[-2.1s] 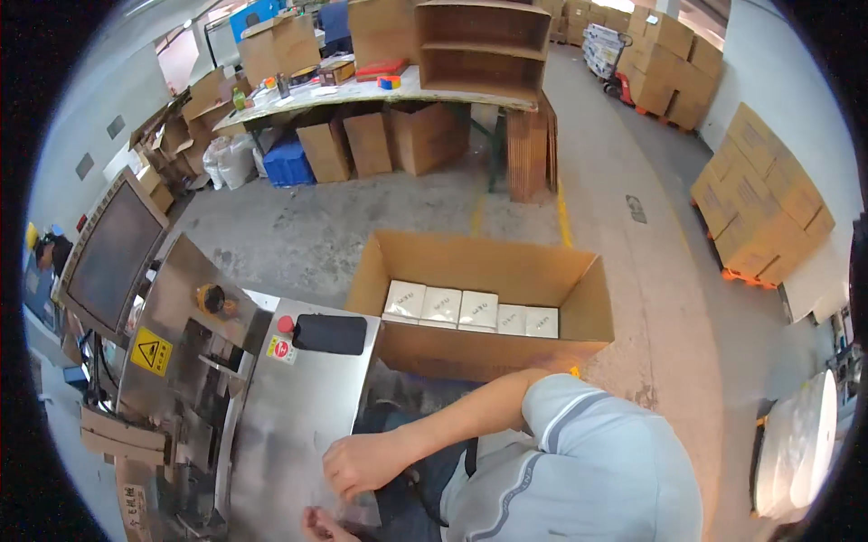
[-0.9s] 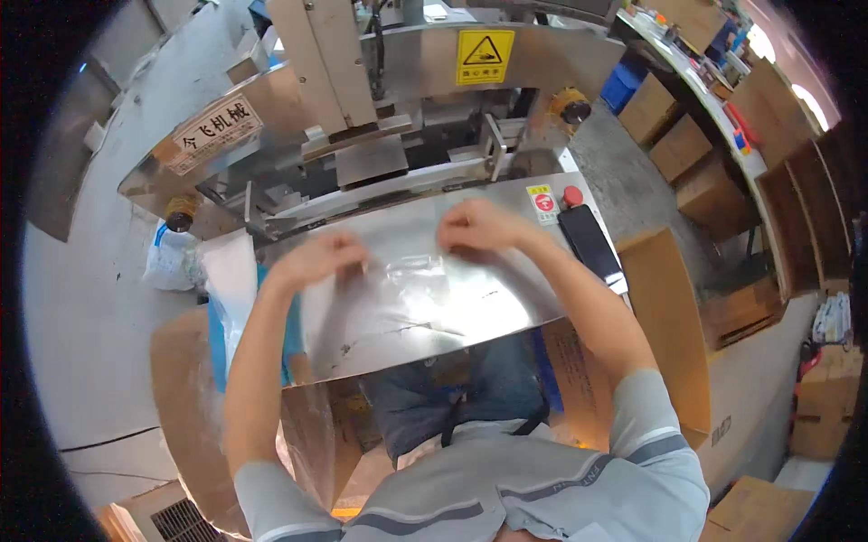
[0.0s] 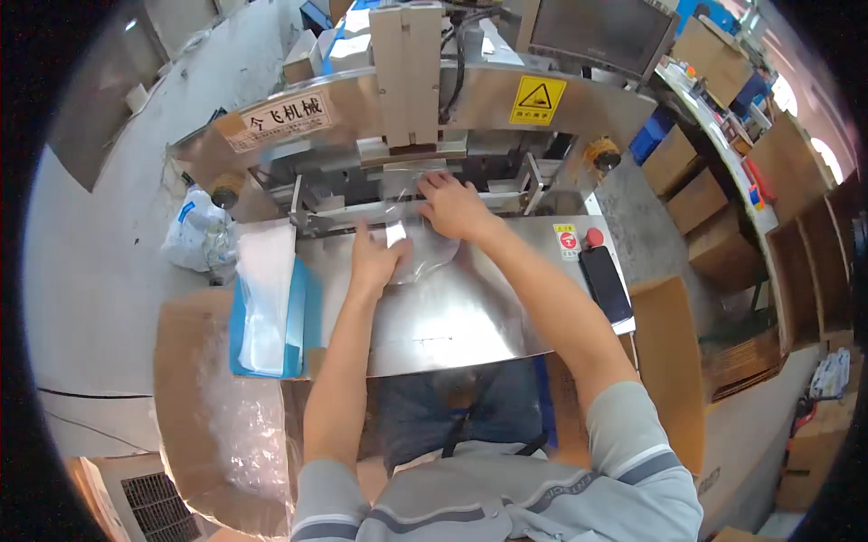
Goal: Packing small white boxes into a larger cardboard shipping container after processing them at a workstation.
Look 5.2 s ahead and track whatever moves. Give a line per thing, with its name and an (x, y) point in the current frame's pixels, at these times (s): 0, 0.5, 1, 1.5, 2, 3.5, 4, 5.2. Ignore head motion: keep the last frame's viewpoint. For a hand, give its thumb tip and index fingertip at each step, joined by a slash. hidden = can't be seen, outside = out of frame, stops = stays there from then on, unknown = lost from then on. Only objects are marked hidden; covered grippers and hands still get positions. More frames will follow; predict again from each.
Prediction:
white tissue pack: hidden hidden hidden (419, 237) (419, 237) (534, 331) (679, 354) (602, 433)
left hand: (410, 243)/(361, 222) (464, 316)/(435, 285) (463, 318)/(437, 289) (431, 308)/(382, 283) unknown
right hand: (427, 211)/(426, 183) (430, 215)/(427, 186) (429, 203)/(429, 176) (422, 188)/(429, 160) (478, 246)/(479, 225) (556, 332)/(554, 307) (688, 368)/(693, 361) (605, 439)/(595, 448)

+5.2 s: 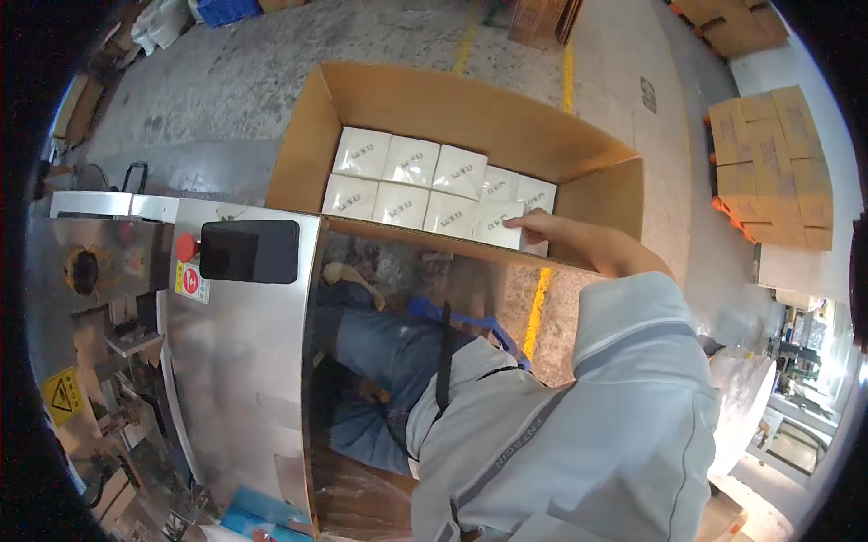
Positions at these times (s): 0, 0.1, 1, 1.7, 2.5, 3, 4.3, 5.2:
clear plastic bag: hidden hidden hidden hidden outside (300, 499) (285, 480) (196, 426)
left hand: outside/(264, 535) outside/(263, 537) outside (232, 531)/(236, 536) outside (302, 519)/(296, 512) (290, 509)/(292, 499) (189, 437)/(170, 443)
right hand: (509, 224)/(515, 232) (514, 224)/(528, 215) (517, 219)/(512, 207) (414, 195)/(405, 182) (264, 442)/(232, 435) (303, 477)/(299, 471) (297, 450)/(295, 444) (181, 416)/(156, 406)

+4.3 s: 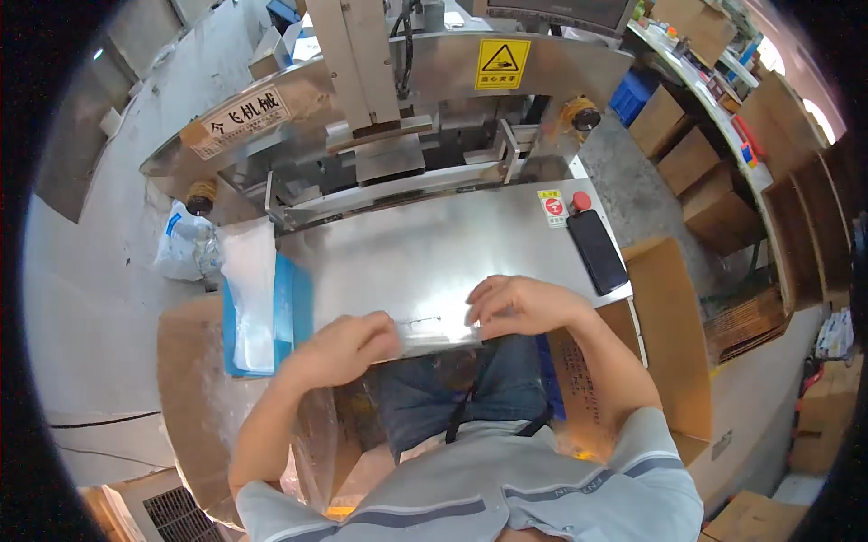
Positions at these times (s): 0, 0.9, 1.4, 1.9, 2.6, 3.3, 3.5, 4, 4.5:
clear plastic bag: (434, 329) (402, 212) (400, 215) (403, 216) (399, 205) hidden hidden hidden hidden
white tissue pack: hidden hidden hidden hidden (399, 221) (402, 217) (400, 222) (460, 259) (608, 284)
left hand: (396, 341)/(393, 340) (389, 204)/(369, 178) (443, 299)/(413, 273) (442, 301)/(412, 273) (417, 294)/(364, 273) (369, 219)/(351, 216) (394, 232)/(377, 221) (427, 291)/(409, 235) (426, 211)/(412, 216)
right hand: (490, 336)/(487, 332) (407, 194)/(407, 162) (408, 187)/(407, 160) (401, 176)/(407, 148) (431, 178)/(435, 152) (440, 206)/(454, 190) (427, 215)/(432, 195) (473, 271)/(494, 214) (634, 299)/(639, 270)

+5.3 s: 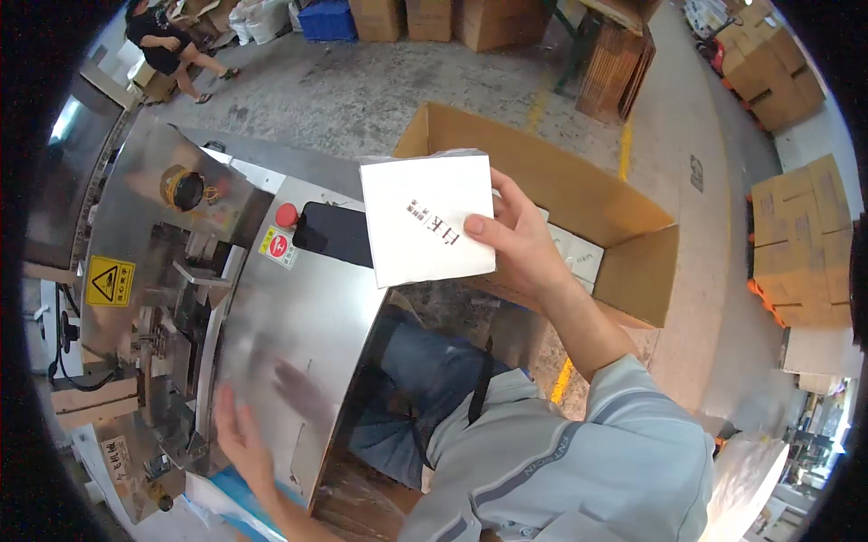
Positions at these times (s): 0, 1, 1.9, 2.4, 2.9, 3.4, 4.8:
white tissue pack: (427, 218) (559, 238) hidden hidden hidden hidden hidden
clear plastic bag: hidden hidden hidden (240, 490) (223, 501) (281, 468) (348, 458)
left hand: (244, 406)/(232, 388) (306, 392)/(281, 378) outside (223, 490)/(223, 498) (194, 510)/(194, 505) (309, 485)/(305, 478) (368, 494)/(365, 487)
right hand: (471, 219)/(476, 171) (557, 239)/(559, 221) (457, 225)/(449, 212) (415, 261)/(403, 243) (409, 260)/(394, 244) (326, 450)/(328, 440) (373, 440)/(369, 432)

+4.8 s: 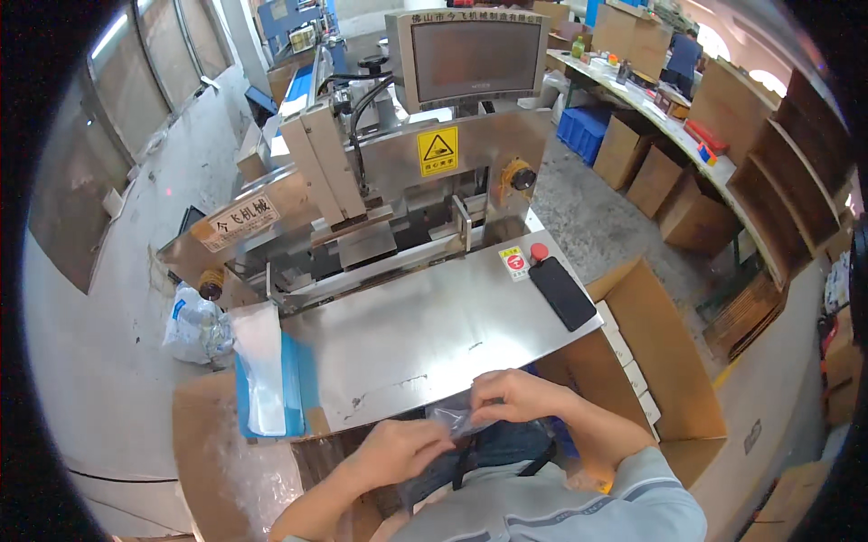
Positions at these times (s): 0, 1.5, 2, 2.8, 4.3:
clear plastic bag: (457, 416) (385, 287) (379, 290) (386, 288) hidden
left hand: (452, 450)/(454, 443) (369, 277)/(356, 257) (434, 358)/(407, 336) (409, 354)/(361, 336) (400, 320)/(357, 303)
right hand: (483, 420)/(484, 413) (389, 270)/(387, 242) (383, 268)/(379, 241) (372, 250)/(376, 227) (410, 305)/(425, 265)

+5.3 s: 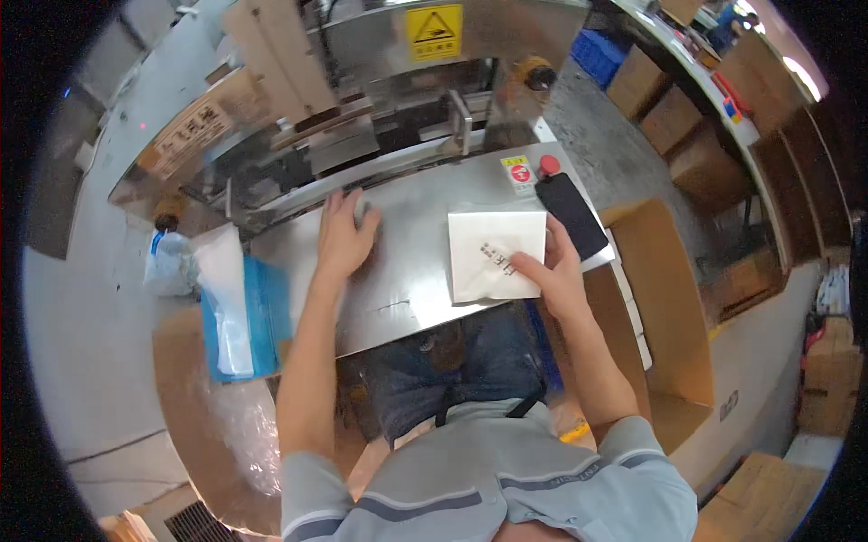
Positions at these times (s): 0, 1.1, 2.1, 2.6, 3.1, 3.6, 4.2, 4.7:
white tissue pack: (496, 256) (635, 262) (610, 405) hidden hidden hidden hidden hidden
clear plastic bag: hidden hidden hidden hidden hidden (230, 291) (439, 350) (443, 338)
left hand: (377, 213)/(359, 188) (441, 264)/(428, 233) (433, 261)/(419, 234) (194, 309)/(207, 293) (208, 299)/(195, 294) (192, 271)/(193, 269) (423, 348)/(422, 339) (426, 341)/(420, 322)
right hand: (515, 257)/(538, 212) (650, 279)/(676, 250) (615, 401)/(615, 398) (629, 333)/(631, 325) (620, 270)/(619, 258) (601, 274)/(600, 256) (463, 324)/(475, 322) (467, 350)/(474, 341)

